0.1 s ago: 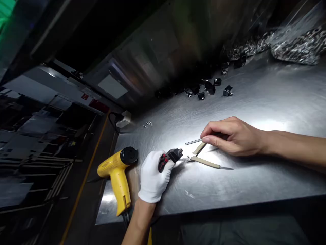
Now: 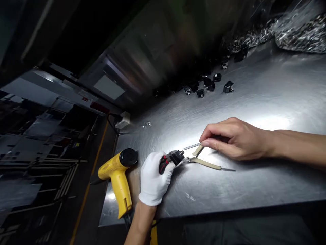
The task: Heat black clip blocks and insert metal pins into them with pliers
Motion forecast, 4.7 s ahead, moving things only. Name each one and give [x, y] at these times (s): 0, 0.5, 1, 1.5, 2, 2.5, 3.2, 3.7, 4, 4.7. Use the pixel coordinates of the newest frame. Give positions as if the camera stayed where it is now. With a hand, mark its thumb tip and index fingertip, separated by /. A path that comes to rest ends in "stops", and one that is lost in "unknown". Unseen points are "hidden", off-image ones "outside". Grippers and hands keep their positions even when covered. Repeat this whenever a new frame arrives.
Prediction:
red and black pliers: [165, 161] [169, 161] [171, 156] [171, 153] [174, 150] [179, 146] [174, 153] [175, 156] [179, 158] [176, 155]
black clip block: [177, 157] [183, 160] [184, 154] [181, 148] [185, 141] [189, 137] [185, 150] [190, 159] [195, 165] [191, 156]
metal hex key: [195, 145] [200, 149] [198, 147] [195, 143] [196, 139] [198, 135] [200, 143] [205, 151] [207, 158] [204, 149]
left hand: [171, 162]/[167, 158] [176, 163]/[171, 159] [175, 158]/[172, 155] [176, 154]/[172, 155] [181, 149]/[174, 156] [185, 146]/[176, 157] [178, 155]/[174, 156] [180, 159]/[176, 154] [184, 164]/[179, 155] [181, 158]/[176, 155]
right hand: [206, 143]/[205, 146] [211, 145]/[206, 149] [208, 142]/[207, 144] [208, 138]/[214, 143] [212, 138]/[215, 140] [212, 134]/[215, 139] [212, 138]/[221, 143] [217, 147]/[225, 150] [218, 154]/[225, 154] [213, 145]/[223, 147]

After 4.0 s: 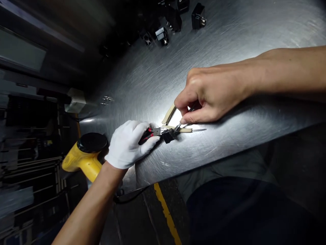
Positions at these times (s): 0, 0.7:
black clip block: [169, 135] [162, 128]
metal hex key: [179, 126] [172, 115]
left hand: [156, 137]/[151, 129] [150, 132]/[146, 130]
right hand: [186, 119]/[193, 118] [178, 110]/[189, 110]

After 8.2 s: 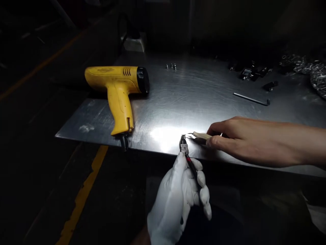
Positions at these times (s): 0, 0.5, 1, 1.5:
left hand: [186, 155]/[204, 167] [185, 152]/[202, 165] [186, 148]/[203, 163] [188, 150]/[203, 164]

